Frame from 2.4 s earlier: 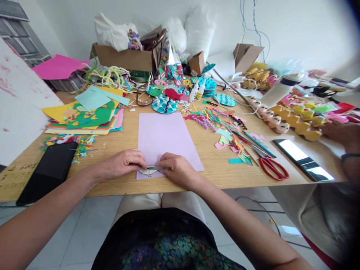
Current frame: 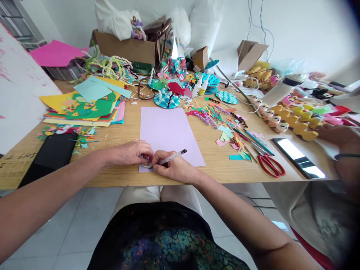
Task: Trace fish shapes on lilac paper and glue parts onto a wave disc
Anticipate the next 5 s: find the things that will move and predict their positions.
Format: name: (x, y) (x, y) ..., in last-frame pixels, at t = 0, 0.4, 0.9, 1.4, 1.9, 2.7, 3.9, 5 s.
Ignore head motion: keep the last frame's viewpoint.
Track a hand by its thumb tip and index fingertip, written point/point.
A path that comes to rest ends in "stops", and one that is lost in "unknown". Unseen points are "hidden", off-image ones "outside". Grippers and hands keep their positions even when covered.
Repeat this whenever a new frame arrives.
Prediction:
clear pen with black end: (169, 159) (168, 159) (163, 159) (160, 159) (159, 160) (167, 158) (172, 160) (172, 158)
right hand: (155, 168)/(154, 169) (154, 168)/(152, 169) (151, 167)/(149, 169) (147, 166)/(145, 167) (145, 165)/(143, 165) (154, 167)/(153, 169) (159, 169)/(158, 170) (159, 168)/(158, 169)

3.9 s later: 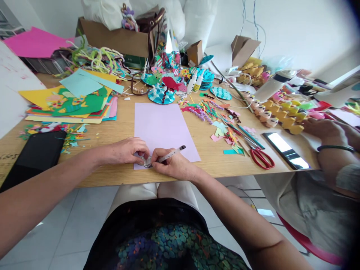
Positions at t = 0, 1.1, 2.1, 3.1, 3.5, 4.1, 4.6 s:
clear pen with black end: (168, 156) (168, 155) (170, 153) (174, 153) (175, 152) (178, 153) (180, 153)
left hand: (145, 163)/(146, 161) (146, 162)/(146, 161) (145, 161)/(146, 161) (144, 160)/(152, 160) stops
right hand: (155, 166)/(153, 167) (154, 165)/(153, 166) (158, 162)/(157, 164) (162, 159)/(161, 160) (162, 159)/(162, 161) (165, 160)/(165, 162) (168, 159)/(167, 161)

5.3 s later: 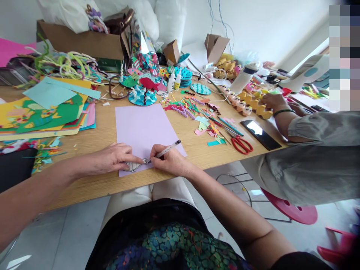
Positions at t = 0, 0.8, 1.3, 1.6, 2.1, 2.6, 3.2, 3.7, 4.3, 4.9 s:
clear pen with black end: (165, 151) (165, 151) (163, 151) (162, 150) (165, 152) (162, 150) (163, 150) (163, 148) (159, 149) (157, 149)
right hand: (153, 160)/(153, 162) (153, 160)/(153, 162) (151, 159)/(151, 160) (151, 159)/(150, 160) (153, 160)/(153, 161) (151, 159)/(150, 160) (153, 157)/(152, 158) (152, 155)/(151, 156) (147, 156)/(147, 157) (146, 157)/(146, 159)

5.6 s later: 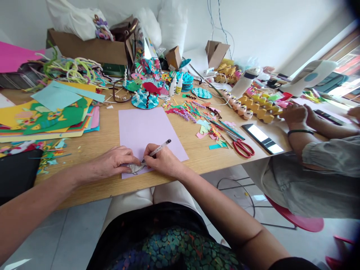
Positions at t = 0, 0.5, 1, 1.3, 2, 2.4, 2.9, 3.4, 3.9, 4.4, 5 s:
clear pen with black end: (156, 151) (153, 150) (153, 150) (152, 150) (153, 150) (153, 150) (150, 150) (156, 164) (157, 168) (156, 148) (152, 147)
left hand: (133, 167)/(139, 167) (132, 168)/(139, 167) (132, 168)/(134, 168) (132, 167)/(134, 167) (131, 167)/(135, 167) (132, 167)/(134, 167) (131, 166)/(135, 167) (130, 167)/(135, 166) (132, 174)/(139, 170) (135, 177)/(138, 169) (135, 181)/(138, 171)

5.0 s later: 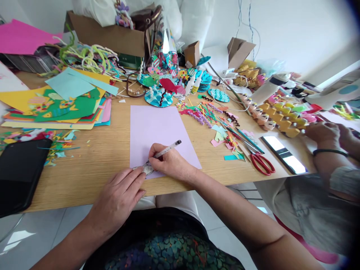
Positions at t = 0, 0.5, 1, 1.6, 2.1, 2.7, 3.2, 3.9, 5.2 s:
clear pen with black end: (164, 151) (163, 152) (159, 151) (155, 151) (146, 153) (142, 153) (149, 150) stops
left hand: (143, 187)/(146, 175) (143, 188)/(147, 176) (143, 188)/(146, 176) (145, 191)/(147, 177) (142, 189)/(145, 178) (142, 190)/(144, 180) (141, 190)/(145, 177) (141, 195)/(145, 179) (140, 194)/(146, 179)
right hand: (152, 162)/(151, 162) (152, 161)/(150, 162) (147, 162)/(146, 163) (144, 162)/(143, 163) (137, 164)/(135, 165) (134, 169)/(134, 170) (139, 163)/(137, 164) (137, 169)/(135, 170) (137, 165)/(135, 165)

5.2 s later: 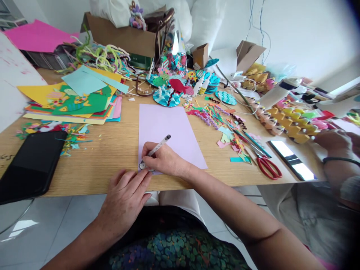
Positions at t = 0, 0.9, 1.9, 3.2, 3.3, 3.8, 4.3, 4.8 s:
clear pen with black end: (156, 149) (165, 148) (170, 161) (162, 163) (162, 163) (163, 163) (169, 163) (190, 157)
left hand: (147, 188)/(153, 175) (148, 188)/(152, 175) (139, 159)/(144, 165) (140, 161)/(142, 166) (140, 161)/(142, 166) (139, 161)/(142, 168) (138, 161)/(144, 166) (142, 163)/(145, 165)
right hand: (146, 160)/(144, 160) (149, 159)/(148, 160) (157, 159)/(154, 159) (146, 170)/(144, 172) (146, 170)/(144, 172) (149, 171)/(148, 174) (154, 172)/(153, 174) (171, 158)/(167, 158)

